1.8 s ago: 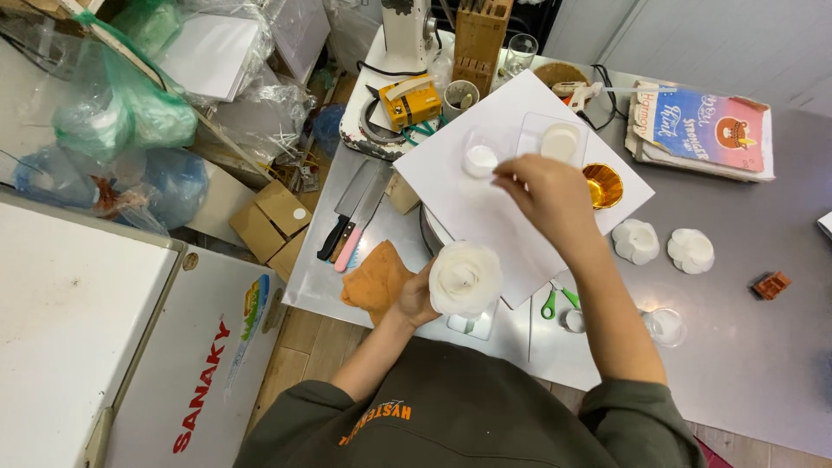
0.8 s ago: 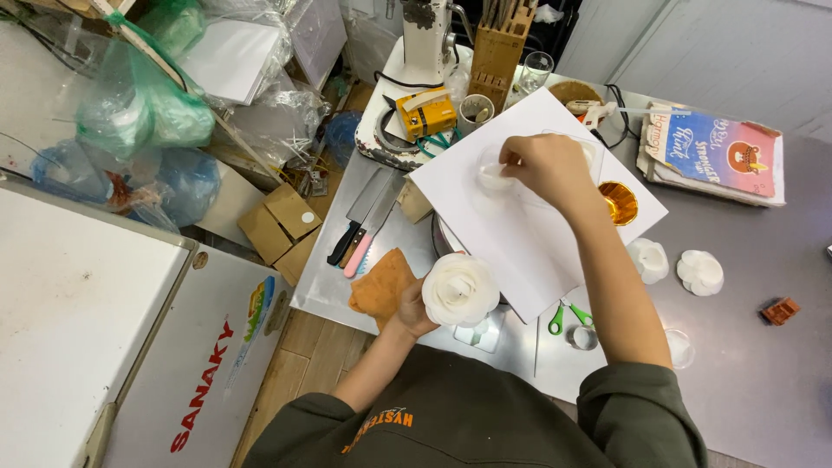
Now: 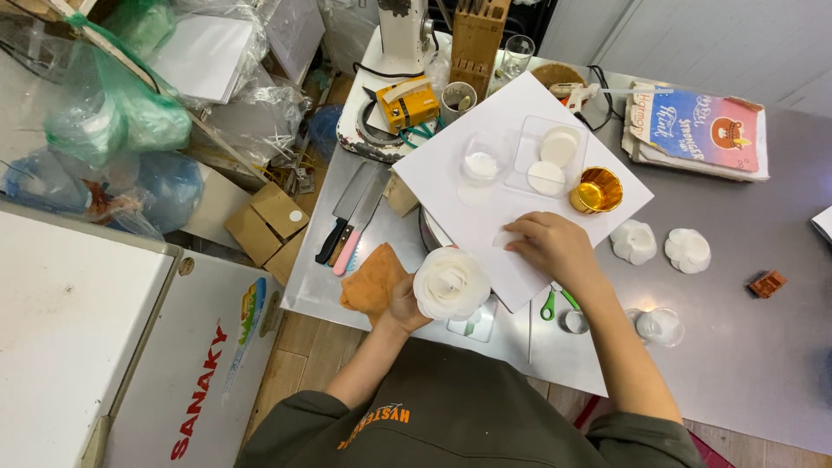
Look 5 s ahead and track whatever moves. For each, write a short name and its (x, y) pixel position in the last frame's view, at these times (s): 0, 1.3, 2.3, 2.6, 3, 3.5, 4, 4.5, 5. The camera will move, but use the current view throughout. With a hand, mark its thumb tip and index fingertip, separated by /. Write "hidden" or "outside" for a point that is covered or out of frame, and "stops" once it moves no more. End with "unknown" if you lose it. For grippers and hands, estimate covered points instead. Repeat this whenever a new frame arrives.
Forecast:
white paper rose: (451, 283) (465, 275) (472, 283) (471, 284) (462, 275) (471, 291) (450, 286) (463, 297) (462, 281)
thin white petal: (504, 238) (493, 261) (481, 270) (479, 270) hidden hidden hidden hidden hidden
thin white petal: hidden hidden hidden hidden hidden hidden (496, 220) (507, 245) (484, 264)
left hand: (418, 269)/(457, 251) (430, 258)/(465, 247) (452, 284)/(467, 253) (451, 286)/(465, 253) (435, 283)/(456, 241) (436, 281)/(481, 263) (426, 295)/(464, 260) (435, 316)/(464, 263) (435, 283)/(468, 252)
right hand: (508, 252)/(507, 233) (504, 268)/(502, 253) (489, 277)/(492, 268) (488, 278)/(489, 267) (506, 271)/(518, 259) (501, 273)/(499, 260) (495, 223)/(498, 218) (512, 258)/(520, 243) (500, 270)/(504, 260)

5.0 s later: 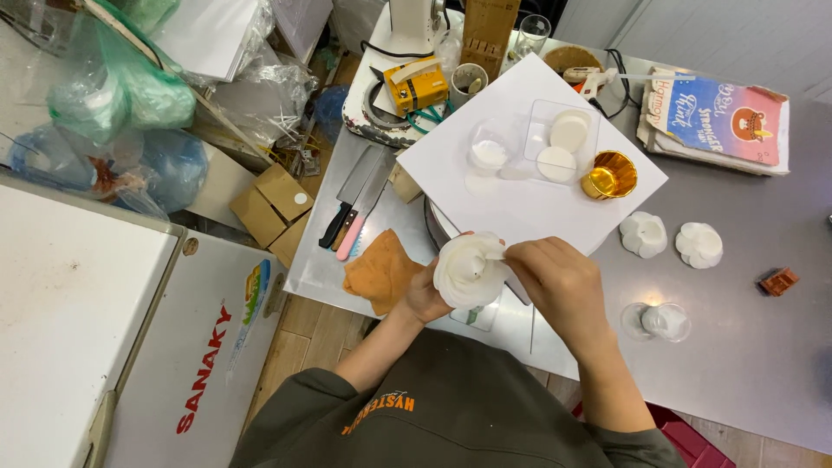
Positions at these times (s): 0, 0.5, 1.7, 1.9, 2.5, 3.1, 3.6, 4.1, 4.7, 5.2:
thin white petal: (494, 255) (477, 251) hidden hidden hidden hidden hidden hidden hidden hidden
thin white petal: hidden hidden hidden hidden (509, 172) (537, 213) (538, 232) (534, 227) (503, 256) (490, 255)
left hand: (442, 272)/(477, 241) (436, 258)/(475, 237) (433, 257)/(474, 230) (438, 265)/(482, 224) (428, 251)/(467, 240) (436, 251)/(474, 242) (444, 251)/(485, 245) (452, 262)/(482, 238) (447, 249)/(471, 225) (448, 255)/(477, 231)
right hand: (511, 261)/(515, 251) (498, 265)/(487, 248) (512, 260)/(513, 240) (511, 261)/(503, 244) (508, 182)/(515, 161) (540, 217)/(543, 212) (549, 232)/(552, 225) (543, 233)/(542, 223) (515, 268)/(518, 257) (501, 265)/(498, 251)

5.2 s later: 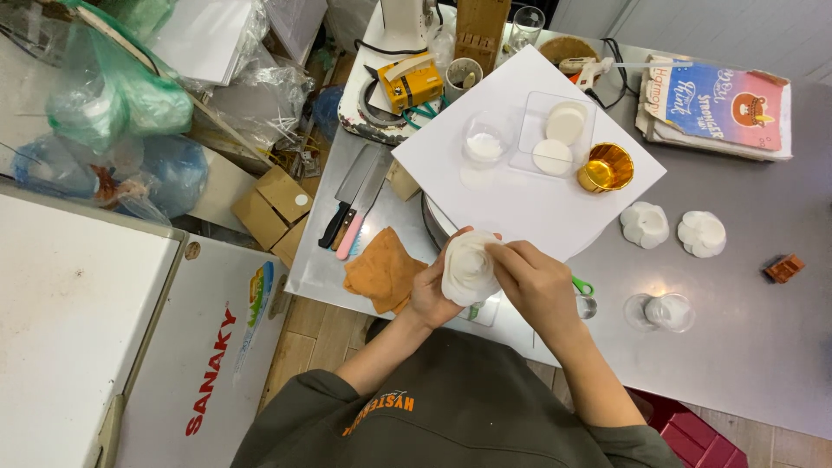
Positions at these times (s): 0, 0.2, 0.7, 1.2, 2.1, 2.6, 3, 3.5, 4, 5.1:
thin white petal: hidden hidden hidden hidden hidden hidden hidden (502, 173) (508, 227) (493, 270)
left hand: (444, 251)/(472, 226) (447, 251)/(473, 229) (444, 249)/(471, 227) (440, 250)/(467, 225) (448, 255)/(477, 237) (442, 250)/(470, 230) (434, 256)/(469, 229) (438, 251)/(476, 246) (431, 253)/(470, 245) (419, 254)/(469, 224)
right hand: (496, 259)/(492, 245) (489, 256)/(488, 244) (496, 258)/(489, 248) (506, 256)/(507, 248) (496, 260)/(489, 248) (496, 263)/(493, 248) (497, 258)/(496, 247) (507, 192)/(503, 175) (510, 229)/(520, 216) (508, 272)/(506, 274)

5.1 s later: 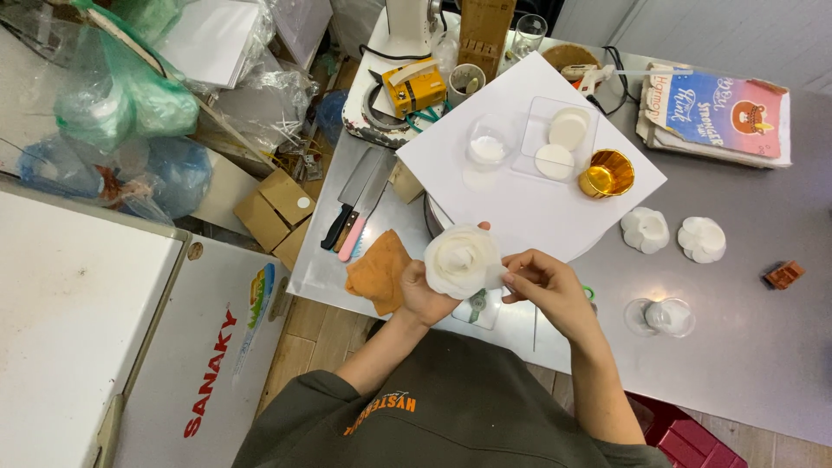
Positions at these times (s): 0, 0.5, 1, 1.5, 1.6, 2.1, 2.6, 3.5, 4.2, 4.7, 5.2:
white paper rose: (463, 261) (465, 270) (469, 275) (472, 269) (472, 270) (471, 271) (474, 271) (476, 277) (470, 268) (469, 259) (488, 241)
thin white petal: (495, 274) (492, 272) (514, 253) (495, 255) (492, 254) (488, 254) (490, 255) (483, 256) hidden hidden hidden
left hand: (423, 256)/(473, 228) (430, 253)/(465, 221) (445, 266)/(482, 245) (448, 258)/(466, 230) (447, 259)/(466, 230) (447, 258)/(466, 230) (449, 260)/(470, 233) (453, 267)/(476, 244) (443, 260)/(472, 245) (423, 240)/(448, 218) (399, 270)/(398, 247)
right hand: (510, 276)/(509, 278) (500, 274)/(500, 270) (524, 255)/(528, 252) (502, 264)/(505, 257) (501, 264)/(505, 257) (494, 268)/(498, 260) (501, 268)/(502, 258) (494, 272)/(489, 257) (519, 255)/(523, 243) (508, 263)/(509, 259) (529, 251)/(531, 245)

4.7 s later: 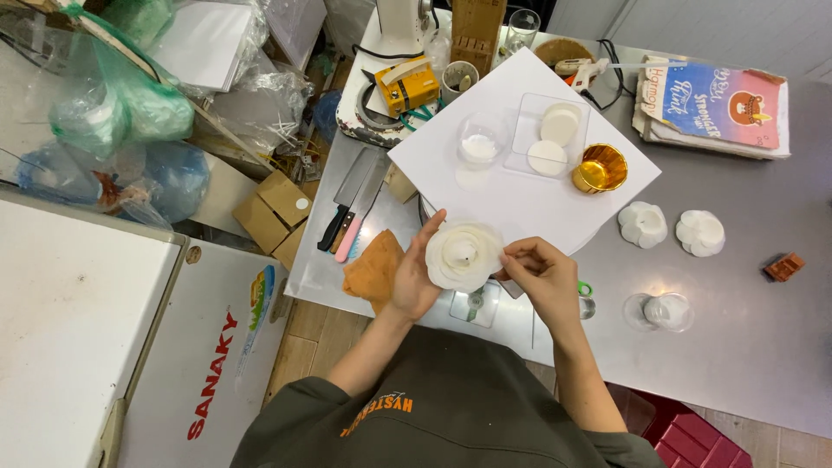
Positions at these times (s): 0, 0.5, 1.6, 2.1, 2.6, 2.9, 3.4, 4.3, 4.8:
white paper rose: (464, 256) (482, 238) (428, 255) (432, 261) (451, 283) (457, 287) (464, 289) stops
thin white petal: hidden hidden hidden hidden hidden (484, 187) (454, 266) (460, 274) (455, 270)
left hand: (418, 239)/(443, 215) (398, 269)/(395, 245) (387, 255)/(431, 233) (387, 266)/(435, 238) (416, 295)/(449, 250) (431, 307)/(453, 250) (441, 303)/(464, 250) (446, 309)/(472, 256) (446, 305)/(471, 260)
right hand: (504, 258)/(504, 255) (524, 246)/(526, 240) (482, 143)/(482, 134) (475, 158)/(473, 153) (481, 141)/(478, 144) (503, 188)/(500, 178) (482, 289)/(464, 267) (474, 284)/(470, 269) (477, 291)/(459, 269)

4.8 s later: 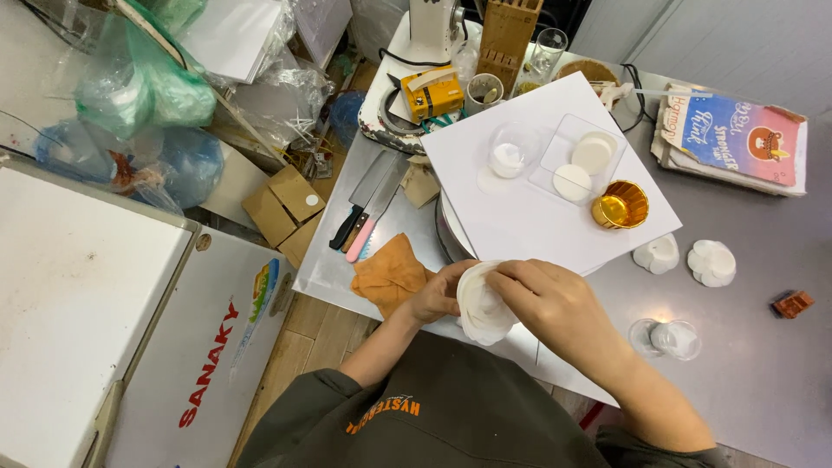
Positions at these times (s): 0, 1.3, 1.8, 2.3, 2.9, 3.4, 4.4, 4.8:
white paper rose: (485, 302) (470, 283) (466, 293) (467, 285) (475, 280) (473, 272) (478, 303) (467, 295)
thin white petal: hidden hidden hidden (509, 144) (554, 187) (532, 237) stops
left hand: (464, 312)/(490, 269) (398, 337)/(436, 304) (437, 285)/(476, 257) (431, 281)/(474, 258) (443, 289)/(474, 251) (442, 266)/(469, 246) (453, 303)/(481, 249) (450, 301)/(474, 248)
right hand: (507, 301)/(493, 277) (545, 141)/(552, 134) (517, 153)/(511, 147) (518, 155)/(522, 145) (549, 195)/(552, 192) (541, 234)/(540, 229) (531, 253)/(546, 241) (540, 247)/(534, 237)

